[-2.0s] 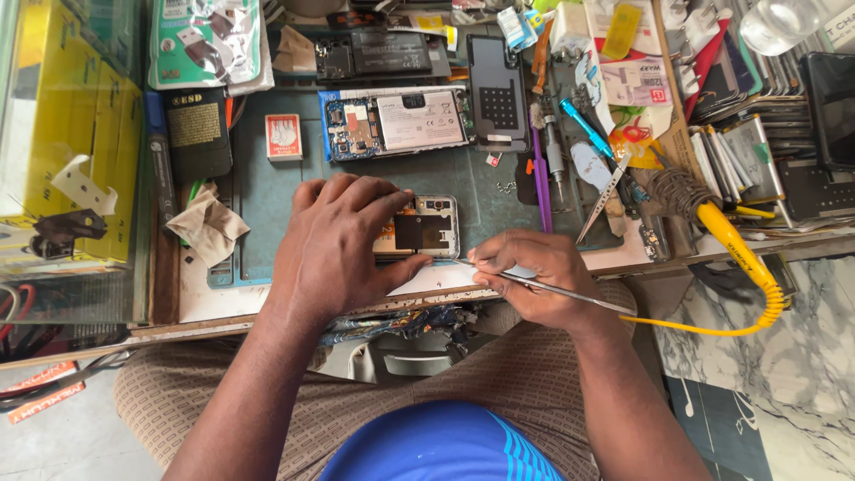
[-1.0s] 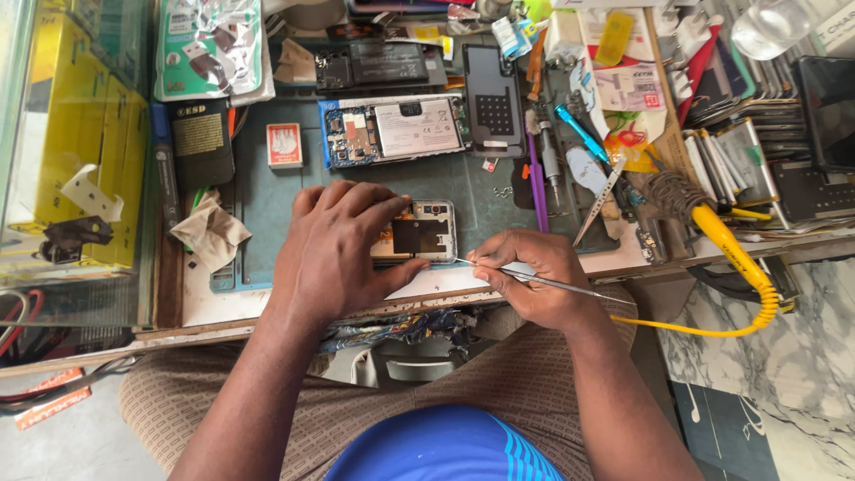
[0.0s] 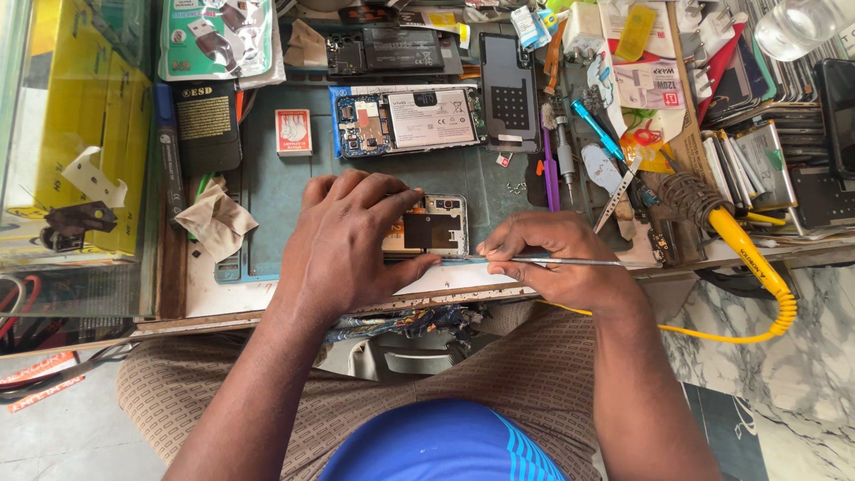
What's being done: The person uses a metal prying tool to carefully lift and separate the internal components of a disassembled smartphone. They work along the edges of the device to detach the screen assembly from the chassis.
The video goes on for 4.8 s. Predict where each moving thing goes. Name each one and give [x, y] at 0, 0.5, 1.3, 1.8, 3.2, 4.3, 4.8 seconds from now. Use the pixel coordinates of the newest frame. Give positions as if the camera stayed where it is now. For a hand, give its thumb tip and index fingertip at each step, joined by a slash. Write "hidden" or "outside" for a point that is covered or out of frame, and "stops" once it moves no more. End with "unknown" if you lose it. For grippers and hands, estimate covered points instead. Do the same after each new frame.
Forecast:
thin metal prying tool: [541, 261] [562, 273] [550, 264] [557, 262] [549, 255] [551, 245] [550, 255]
right hand: [493, 270]/[504, 261] [496, 271]/[503, 266] [487, 263]/[502, 259] [487, 265]/[502, 259] [481, 261]/[495, 258] stops

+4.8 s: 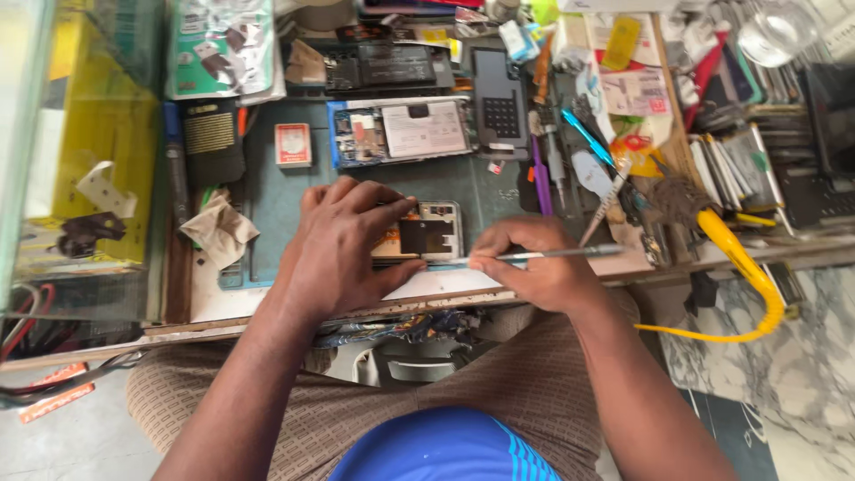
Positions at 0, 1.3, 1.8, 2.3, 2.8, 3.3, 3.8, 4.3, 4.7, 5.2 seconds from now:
thin metal prying tool: [537, 255] [526, 252] [523, 255] [515, 255] [508, 250] [508, 251] [510, 258] [518, 253] [527, 278] [544, 294]
opened smartphone with orange flex cable: [402, 231] [393, 232] [390, 232] [388, 230] [389, 233] [387, 233] [385, 233] [384, 234] [386, 247] [386, 247]
left hand: [417, 269]/[410, 200] [399, 270]/[405, 200] [396, 270]/[404, 200] [393, 269]/[400, 200] [393, 272]/[401, 203] [391, 272]/[399, 202] [386, 269]/[396, 199] [376, 251]/[394, 201] [425, 292]/[421, 266] [380, 310]/[338, 282]
right hand: [465, 264]/[480, 259] [451, 267]/[467, 257] [446, 267]/[462, 261] [452, 266]/[468, 256] [448, 266]/[462, 255] [448, 267]/[464, 260] [439, 269]/[449, 263] [450, 267]/[460, 259] [460, 282]/[466, 271] [483, 290]/[493, 284]

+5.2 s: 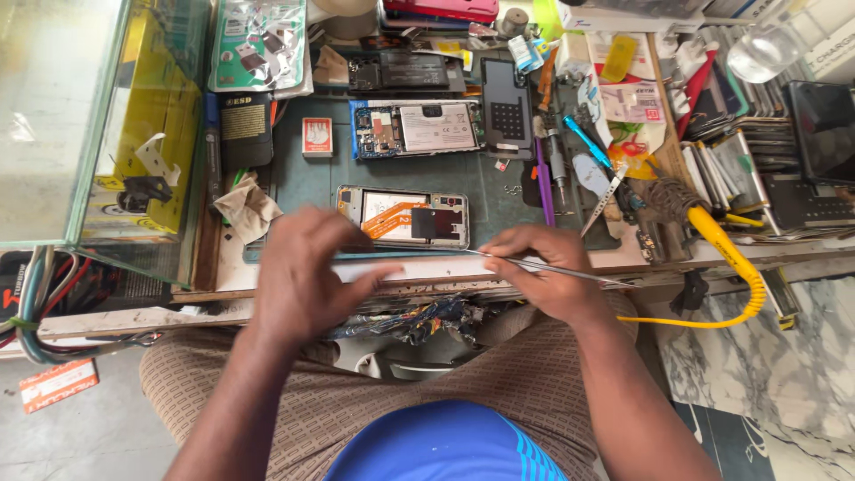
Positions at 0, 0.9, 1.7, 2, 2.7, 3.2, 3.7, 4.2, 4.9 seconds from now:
thin metal prying tool: [548, 267] [510, 231] [510, 226] [500, 227] [485, 220] [487, 224] [513, 222] [502, 230] [462, 222]
opened smartphone with orange flex cable: [403, 218] [397, 209] [394, 202] [394, 202] [390, 206] stops
left hand: [397, 276]/[358, 250] [374, 243]/[340, 175] [372, 238]/[337, 171] [372, 239]/[337, 173] [374, 240]/[343, 174] [372, 240]/[336, 171] [369, 239]/[332, 171] [369, 242]/[334, 173] [340, 248]/[339, 173]
right hand: [491, 264]/[500, 259] [452, 241]/[465, 234] [446, 239]/[458, 233] [437, 237]/[452, 233] [423, 240]/[431, 231] [426, 241]/[434, 231] [447, 239]/[459, 228] [433, 242]/[442, 237] [398, 240]/[413, 234]

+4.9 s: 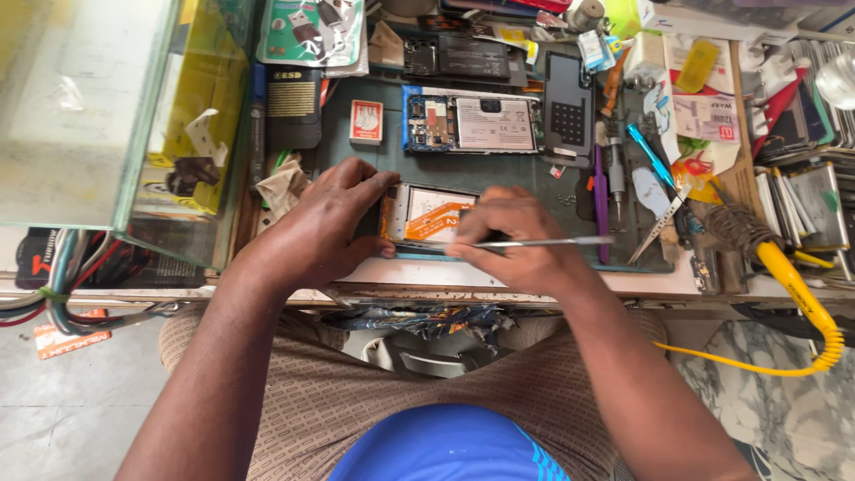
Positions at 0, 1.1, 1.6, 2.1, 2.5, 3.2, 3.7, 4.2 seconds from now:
thin metal prying tool: [524, 243] [528, 249] [512, 245] [517, 240] [513, 236] [511, 238] [489, 235] [510, 236]
right hand: [452, 254]/[469, 249] [459, 254]/[474, 248] [440, 253]/[457, 244] [447, 253]/[457, 243] [444, 255]/[451, 240] [436, 259]/[445, 245] [426, 252]/[444, 242] [437, 254]/[447, 241]

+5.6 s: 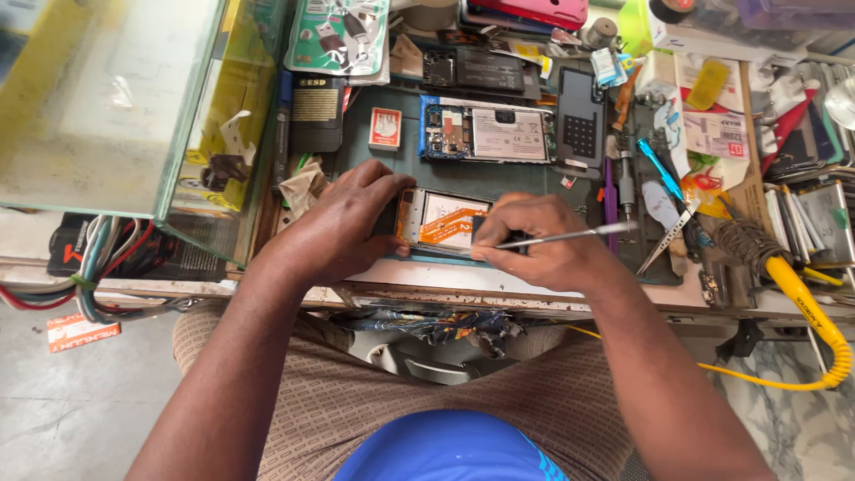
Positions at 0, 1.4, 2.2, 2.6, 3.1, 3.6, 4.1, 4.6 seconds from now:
thin metal prying tool: [550, 238] [581, 321] [579, 289] [587, 276] [625, 289] [617, 292] [621, 290] [549, 325]
left hand: [396, 252]/[412, 180] [443, 309]/[406, 308] [411, 245]/[407, 248] [418, 255]/[410, 251] [462, 349]/[432, 327] [475, 261]/[463, 190] stops
right hand: [476, 256]/[495, 251] [514, 308]/[524, 302] [516, 269]/[528, 265] [525, 255]/[534, 255] [563, 258]/[568, 245] [554, 284]/[554, 271] [566, 271]/[556, 261] [518, 277]/[527, 273]

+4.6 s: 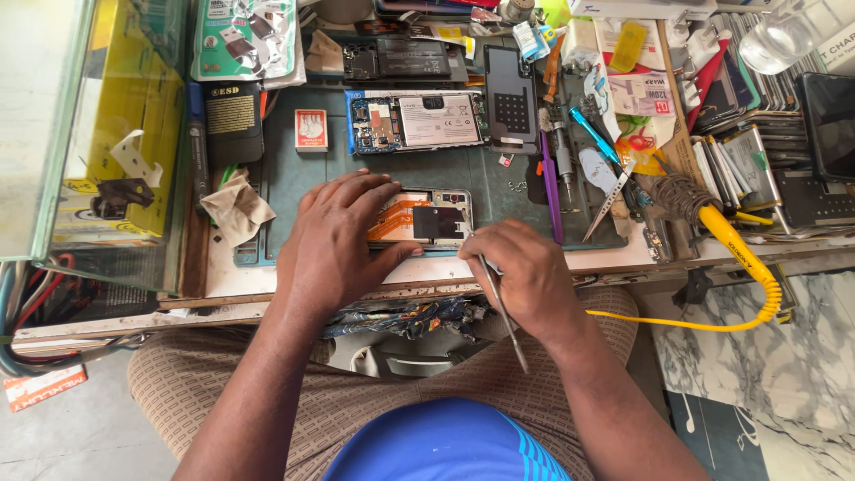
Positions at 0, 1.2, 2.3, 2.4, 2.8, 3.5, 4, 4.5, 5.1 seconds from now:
thin metal prying tool: [498, 301] [538, 316] [566, 307] [563, 303] [548, 270] [566, 242] [569, 242] [550, 243] [560, 232]
left hand: [416, 249]/[393, 184] [416, 257]/[417, 183] [426, 257]/[436, 176] [439, 261]/[440, 176] [456, 252]/[438, 175] stops
right hand: [464, 257]/[470, 252] [508, 272]/[507, 261] [524, 269]/[512, 246] [525, 260]/[523, 234] [497, 243]/[497, 223] [507, 238]/[501, 235] [504, 241]/[497, 238] [492, 244]/[490, 237] [497, 244]/[495, 244]

